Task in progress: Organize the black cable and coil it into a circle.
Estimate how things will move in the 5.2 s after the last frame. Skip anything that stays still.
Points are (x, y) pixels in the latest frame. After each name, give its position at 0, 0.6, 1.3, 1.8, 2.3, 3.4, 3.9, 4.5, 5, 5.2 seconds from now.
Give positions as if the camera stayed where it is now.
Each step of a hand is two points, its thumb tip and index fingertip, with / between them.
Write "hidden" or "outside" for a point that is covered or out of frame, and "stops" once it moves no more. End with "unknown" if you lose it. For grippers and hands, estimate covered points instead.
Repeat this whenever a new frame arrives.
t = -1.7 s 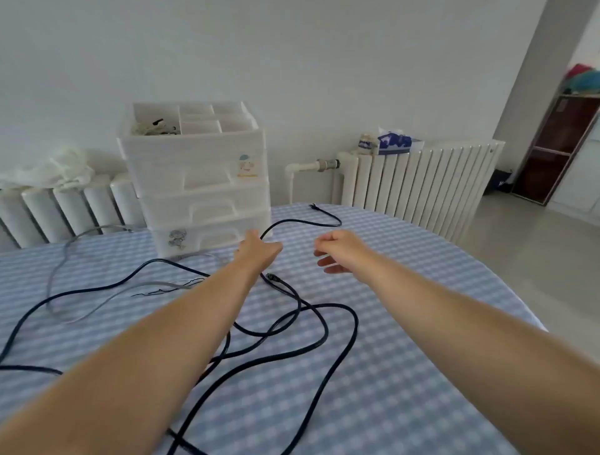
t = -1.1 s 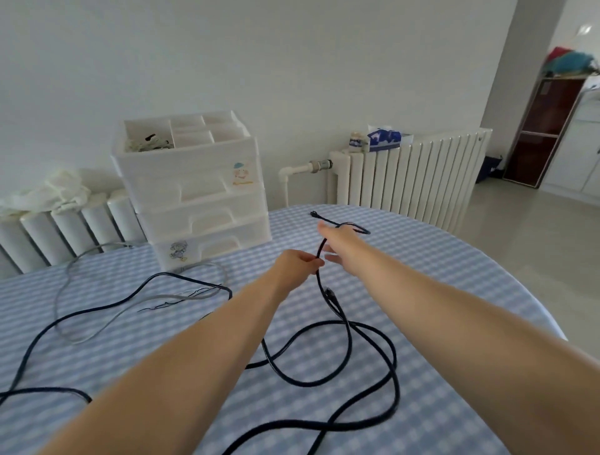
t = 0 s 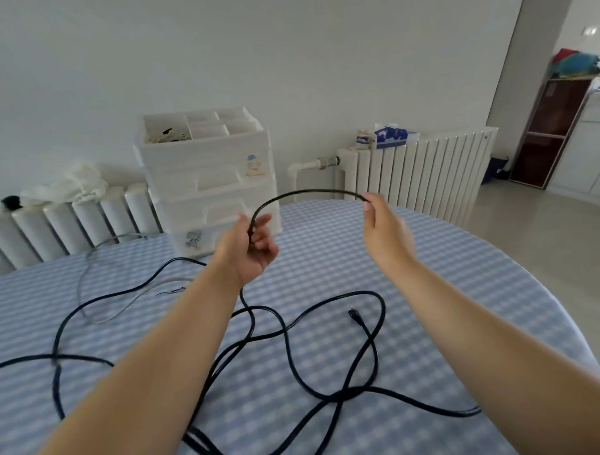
long black cable: (284, 328) (283, 327) (284, 330) (312, 325) (305, 328) (283, 325) (286, 330) (304, 341) (313, 337) (310, 324)
left hand: (249, 215)/(271, 219) (248, 242)/(263, 249) (306, 256)/(301, 286) (304, 240)/(330, 267) (301, 246)/(323, 264) (297, 242)/(307, 238) (300, 262)/(294, 282) (312, 265)/(293, 289) (310, 246)/(349, 282) (298, 240)/(340, 259)
right hand: (365, 202)/(360, 195) (292, 271)/(289, 272) (308, 263)/(321, 250) (329, 239)/(325, 268) (321, 249)/(320, 266) (296, 310)/(285, 300) (284, 307)/(291, 303) (317, 264)/(315, 266) (327, 241)/(331, 275) (332, 239)/(328, 268)

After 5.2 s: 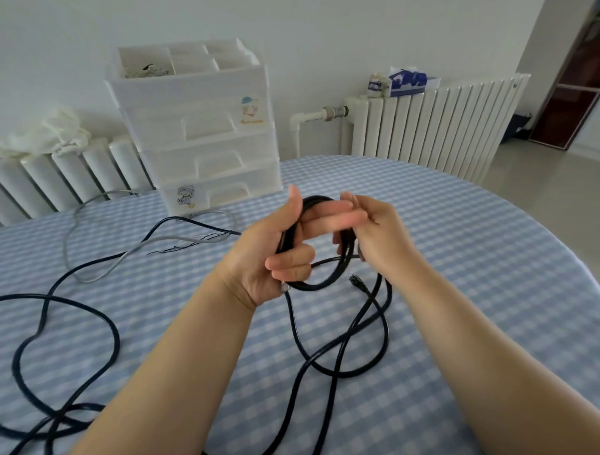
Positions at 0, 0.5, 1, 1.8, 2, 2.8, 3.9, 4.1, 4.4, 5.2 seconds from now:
long black cable: (311, 287) (297, 244) (280, 268) (300, 285) (295, 283) (313, 286) (309, 280) (310, 281) (309, 283) (296, 260)
left hand: (298, 191)/(348, 214) (234, 165)/(283, 166) (252, 168)/(277, 157) (319, 215)/(307, 239) (320, 212)/(311, 259) (277, 182)/(285, 226) (302, 195)/(294, 228) (288, 178)/(295, 217) (293, 190)/(287, 217) (251, 172)/(298, 175)
right hand: (339, 192)/(333, 226) (305, 245)/(315, 205) (266, 282)/(256, 278) (294, 295)/(304, 294) (294, 270)/(321, 254) (329, 202)/(312, 215) (351, 198)/(342, 212) (338, 194)/(315, 208) (330, 194)/(302, 222) (293, 246)/(308, 211)

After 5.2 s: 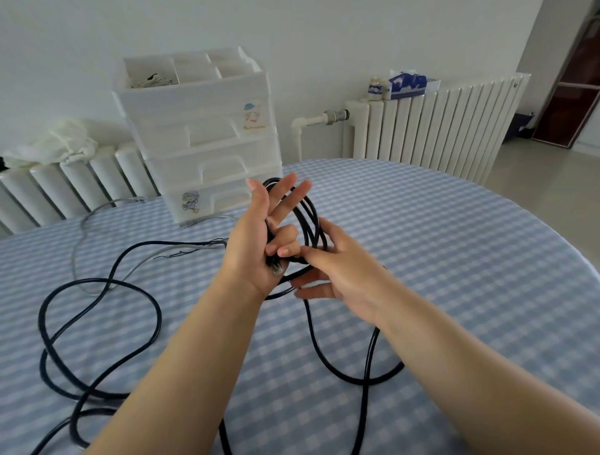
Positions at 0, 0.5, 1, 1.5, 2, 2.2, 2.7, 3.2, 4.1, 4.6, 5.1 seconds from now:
long black cable: (300, 263) (281, 230) (255, 280) (276, 274) (301, 300) (315, 298) (297, 274) (311, 290) (331, 288) (329, 278) (288, 236)
left hand: (255, 177)/(301, 179) (217, 165)/(254, 147) (153, 143)/(160, 127) (293, 203)/(304, 227) (314, 212)/(292, 249) (309, 195)/(303, 240) (309, 206)/(264, 232) (300, 190)/(297, 233) (293, 185)/(296, 236) (298, 199)/(338, 201) (240, 180)/(264, 193)
right hand: (298, 249)/(311, 215) (292, 248)/(291, 222) (294, 265)/(291, 254) (287, 267)/(288, 277) (318, 217)/(338, 237) (320, 207)/(364, 236) (329, 198)/(331, 217) (363, 184)/(342, 206) (352, 182)/(354, 203) (357, 194)/(346, 212) (285, 255)/(295, 217)

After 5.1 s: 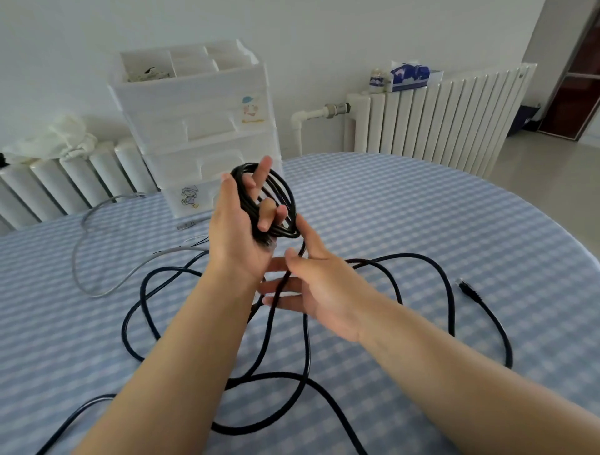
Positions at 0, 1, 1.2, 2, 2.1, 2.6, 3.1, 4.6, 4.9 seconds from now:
long black cable: (284, 230) (284, 193) (292, 201) (261, 206) (244, 191) (297, 246) (245, 207) (273, 203) (313, 267)
left hand: (235, 174)/(259, 186) (300, 189)/(303, 163) (302, 201)/(302, 227) (305, 200)/(265, 198) (272, 180)/(243, 200) (238, 145)/(258, 189) (171, 148)/(195, 164) (307, 193)/(267, 220) (314, 213)/(303, 241)
right hand: (282, 249)/(292, 211) (288, 275)/(283, 281) (293, 255)/(296, 246) (325, 213)/(334, 249) (297, 242)/(294, 273) (338, 200)/(338, 225) (273, 260)/(268, 261) (321, 275)/(321, 286) (334, 188)/(339, 209)

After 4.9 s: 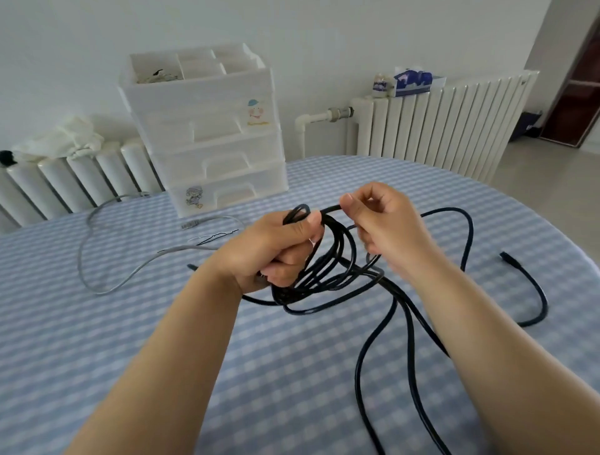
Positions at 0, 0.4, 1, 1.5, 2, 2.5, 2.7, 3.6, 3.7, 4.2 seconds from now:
long black cable: (317, 267) (329, 272) (346, 272) (338, 260) (336, 253) (267, 208) (257, 200) (258, 184) (278, 190) (288, 200)
left hand: (319, 214)/(308, 241) (308, 192)/(290, 227) (328, 196)/(303, 228) (305, 185)/(285, 214) (308, 194)/(346, 189) (219, 159)/(246, 143) (206, 155)/(228, 135) (280, 160)/(262, 130) (311, 179)/(285, 139) (312, 193)/(296, 228)
right hand: (339, 190)/(343, 211) (317, 237)/(309, 240) (347, 194)/(352, 202) (339, 196)/(330, 216) (352, 182)/(311, 231) (298, 252)/(300, 264) (305, 249)/(315, 270) (291, 289)/(282, 292) (292, 278)/(281, 280) (309, 233)/(309, 225)

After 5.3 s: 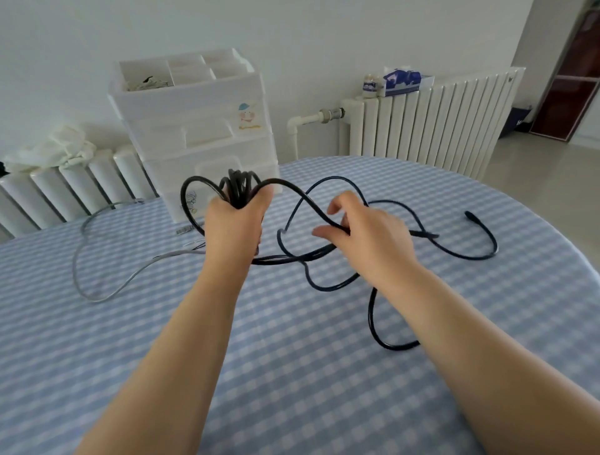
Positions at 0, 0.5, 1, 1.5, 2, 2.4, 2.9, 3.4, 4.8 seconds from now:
long black cable: (244, 192) (310, 238) (306, 245) (310, 245) (336, 273) (325, 279) (334, 265) (266, 205) (211, 191)
left hand: (271, 186)/(254, 210) (321, 221)/(294, 236) (270, 187)/(286, 211) (306, 193)/(322, 240) (321, 206)/(311, 244) (314, 209)/(283, 226) (312, 197)/(353, 194) (222, 162)/(243, 136) (160, 158)/(169, 143)
right hand: (313, 227)/(332, 215) (338, 190)/(334, 199) (360, 177)/(344, 184) (334, 191)/(339, 212) (342, 201)/(299, 214) (332, 199)/(333, 224) (346, 175)/(305, 208) (327, 250)/(344, 261) (350, 234)/(328, 224)

